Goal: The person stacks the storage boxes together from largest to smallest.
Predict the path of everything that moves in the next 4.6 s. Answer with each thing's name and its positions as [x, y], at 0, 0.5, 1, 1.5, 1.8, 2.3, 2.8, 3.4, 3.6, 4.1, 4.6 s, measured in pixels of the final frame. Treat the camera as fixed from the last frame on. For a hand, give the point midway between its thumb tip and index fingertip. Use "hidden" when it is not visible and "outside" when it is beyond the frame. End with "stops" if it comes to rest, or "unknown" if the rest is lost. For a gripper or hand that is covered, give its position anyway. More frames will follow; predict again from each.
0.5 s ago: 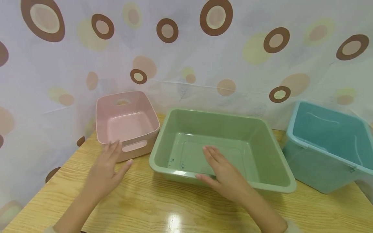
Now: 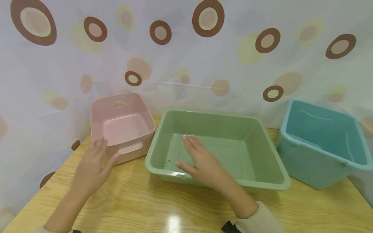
left hand: [120, 146] [110, 140] [107, 134] [106, 132] [107, 133] [107, 135] [107, 135] [108, 137] [107, 137] [110, 139] [101, 136]

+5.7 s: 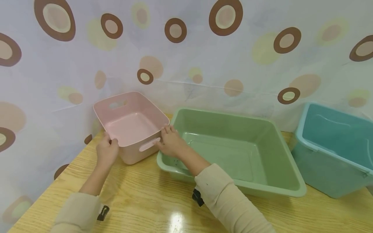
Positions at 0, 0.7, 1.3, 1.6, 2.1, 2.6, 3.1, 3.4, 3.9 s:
left hand: [121, 136] [125, 138] [128, 140] [132, 140] [125, 134] [112, 127] [107, 127] [107, 128] [108, 131]
right hand: [164, 133] [165, 134] [166, 129] [168, 128] [162, 131] [146, 145] [144, 146] [146, 145] [150, 144]

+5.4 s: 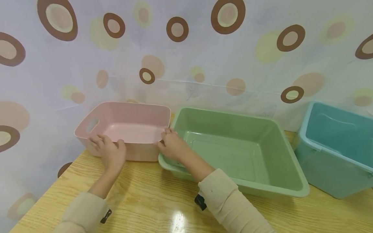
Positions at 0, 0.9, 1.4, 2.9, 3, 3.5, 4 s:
left hand: [116, 135] [108, 131] [97, 132] [103, 139] [103, 142] [100, 141] [100, 138]
right hand: [164, 138] [163, 129] [163, 131] [162, 135] [162, 136] [161, 140] [160, 128]

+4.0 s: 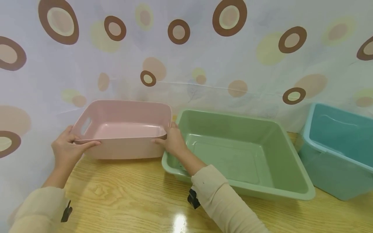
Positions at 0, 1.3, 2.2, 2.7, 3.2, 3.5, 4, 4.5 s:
pink storage basket with handle holes: [125, 129] [120, 109] [155, 111] [173, 113] [186, 118] [197, 120] [213, 122] [224, 127]
left hand: [101, 141] [93, 122] [126, 120] [145, 117] [155, 116] [167, 115] [182, 118] [191, 122]
right hand: [162, 130] [167, 114] [198, 114] [217, 117] [233, 116] [246, 119] [262, 124] [274, 129]

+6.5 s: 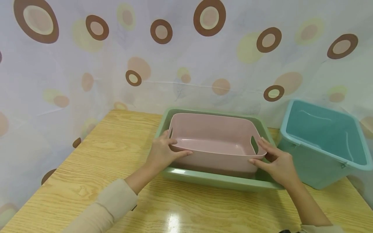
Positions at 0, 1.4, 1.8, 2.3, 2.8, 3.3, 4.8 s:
left hand: [191, 148] [187, 150] [186, 149] [185, 141] [194, 139] [210, 136] [270, 141]
right hand: [255, 149] [255, 154] [255, 154] [257, 151] [271, 144] [291, 148] [344, 147]

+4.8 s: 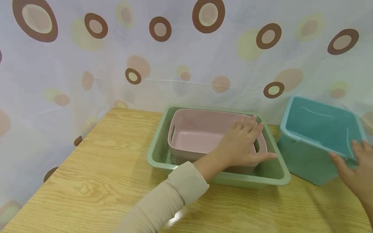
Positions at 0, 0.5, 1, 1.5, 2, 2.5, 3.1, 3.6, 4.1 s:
left hand: [269, 138] [281, 135] [290, 133] [293, 133] [300, 139] unknown
right hand: [343, 143] [350, 140] [354, 140] [353, 145] [356, 144] [356, 145] [359, 146] [361, 148] [367, 149]

